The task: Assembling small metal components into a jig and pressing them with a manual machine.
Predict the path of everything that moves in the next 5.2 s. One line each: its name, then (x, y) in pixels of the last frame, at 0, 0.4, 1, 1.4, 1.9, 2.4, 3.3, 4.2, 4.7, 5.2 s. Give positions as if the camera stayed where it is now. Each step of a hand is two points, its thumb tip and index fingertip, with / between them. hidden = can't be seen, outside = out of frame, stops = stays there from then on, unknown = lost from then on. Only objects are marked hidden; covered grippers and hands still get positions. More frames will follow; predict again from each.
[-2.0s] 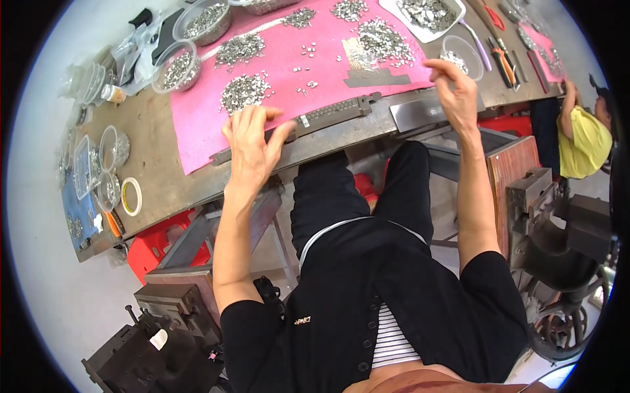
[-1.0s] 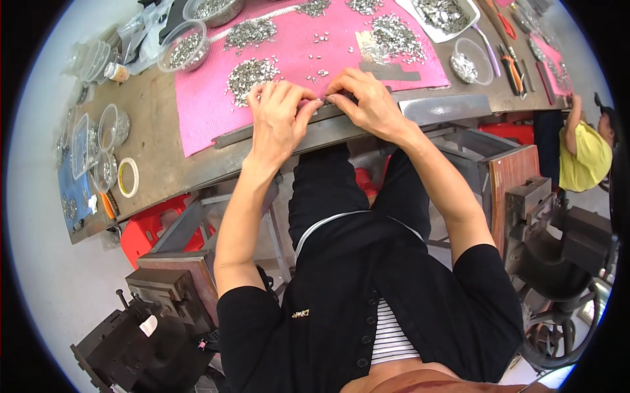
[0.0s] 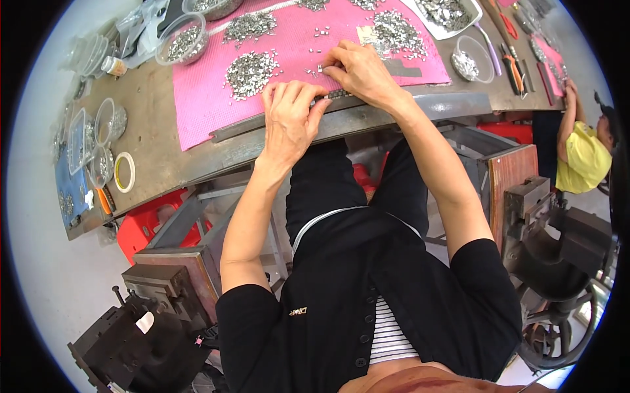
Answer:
left hand: (327, 101)/(322, 92) (304, 95)/(304, 88) (327, 102)/(322, 95) (311, 57)/(307, 51) (309, 46)/(305, 42) (324, 82)/(322, 77) (336, 100)/(328, 90) (344, 85)/(336, 65) (317, 52)/(313, 46) (310, 47)/(307, 44)
right hand: (328, 66)/(330, 61) (324, 90)/(327, 86) (358, 45)/(355, 39) (347, 48)/(349, 43) (337, 98)/(331, 89) (352, 43)/(353, 38) (346, 55)/(339, 49) (362, 51)/(354, 45) (340, 48)/(342, 43) (336, 51)/(339, 45)

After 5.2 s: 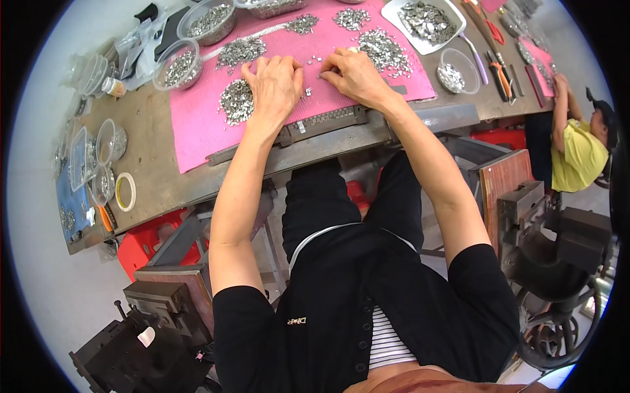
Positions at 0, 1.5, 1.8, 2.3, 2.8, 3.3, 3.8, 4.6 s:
left hand: (299, 70)/(296, 67) (327, 118)/(327, 110) (330, 116)/(330, 109) (328, 117)/(326, 113) (341, 111)/(338, 104) (332, 125)/(333, 118) (328, 123)/(326, 114) (340, 119)/(341, 111)
right hand: (324, 73)/(327, 67) (343, 112)/(343, 106) (346, 108)/(345, 102) (327, 61)/(324, 55) (322, 55)/(323, 51) (315, 70)/(314, 67) (316, 78)/(315, 72) (373, 77)/(370, 70)

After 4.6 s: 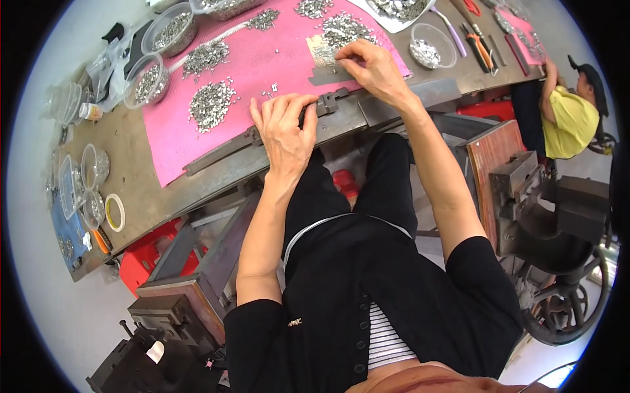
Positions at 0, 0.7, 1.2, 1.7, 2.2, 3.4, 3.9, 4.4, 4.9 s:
slotted metal jig: (322, 107) (322, 107) (322, 107) (322, 107) (323, 107) (298, 117) (293, 119) stops
left hand: (312, 108)/(312, 101) (306, 104)/(303, 94) (302, 105)/(291, 96) (204, 168)/(192, 156) (310, 117)/(306, 95) (265, 89)/(264, 84) (265, 92)/(264, 88) (251, 105)/(249, 102) (271, 123)/(267, 120)
right hand: (342, 62)/(339, 55) (322, 93)/(322, 91) (321, 91)/(319, 87) (341, 77)/(339, 70) (350, 93)/(350, 80) (335, 9)/(340, 8) (326, 101)/(328, 97) (323, 102)/(326, 99) (331, 96)/(327, 92)

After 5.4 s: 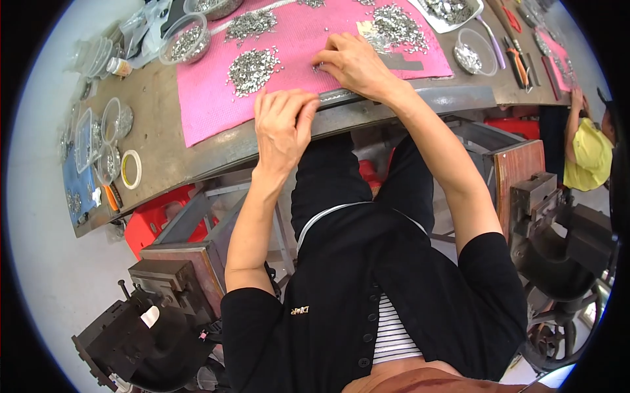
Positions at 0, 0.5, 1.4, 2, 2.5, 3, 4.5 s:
left hand: (314, 102)/(311, 98) (309, 65)/(306, 59) (301, 79)/(298, 75) (316, 99)/(313, 94) (318, 108)/(316, 96) (270, 52)/(265, 39) (309, 64)/(302, 56)
right hand: (321, 63)/(317, 57) (328, 64)/(330, 59) (330, 97)/(330, 91) (335, 58)/(337, 52) (340, 64)/(343, 60) (352, 64)/(356, 61) (328, 52)/(321, 45)

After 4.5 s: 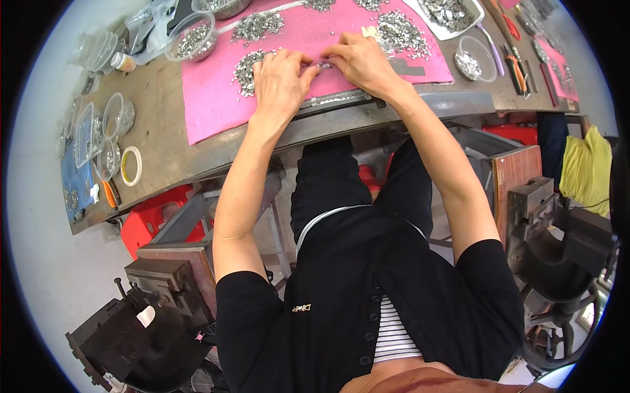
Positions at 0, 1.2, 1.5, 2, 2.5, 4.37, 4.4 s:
left hand: (314, 67)/(307, 59) (320, 88)/(318, 85) (333, 95)/(330, 90) (338, 101)/(335, 95) (305, 62)/(301, 57) (343, 100)/(343, 93) (343, 101)/(343, 93)
right hand: (333, 55)/(326, 48) (348, 97)/(347, 91) (345, 98)/(347, 92) (341, 68)/(341, 62) (343, 68)/(349, 63) (338, 66)/(340, 61) (334, 64)/(336, 59)

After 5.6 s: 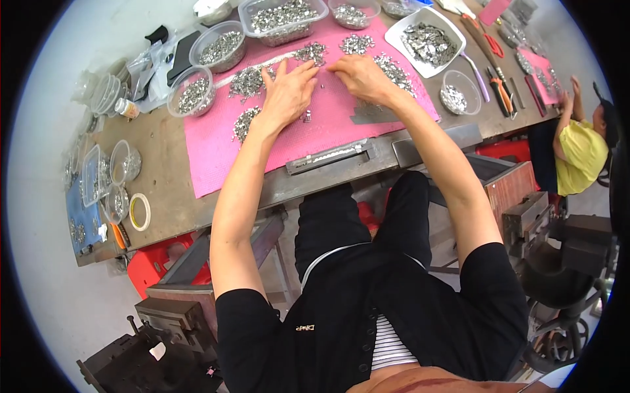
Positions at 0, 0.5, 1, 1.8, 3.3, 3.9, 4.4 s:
left hand: (314, 81)/(314, 68) (310, 73)/(304, 70) (316, 70)/(312, 66) (314, 113)/(312, 109) (299, 68)/(294, 66) (326, 104)/(321, 100) (324, 100)/(320, 97)
right hand: (338, 72)/(329, 67) (328, 66)/(326, 64) (343, 96)/(344, 92) (351, 148)/(349, 143) (313, 66)/(323, 63) (357, 141)/(358, 136) (355, 146)/(356, 141)

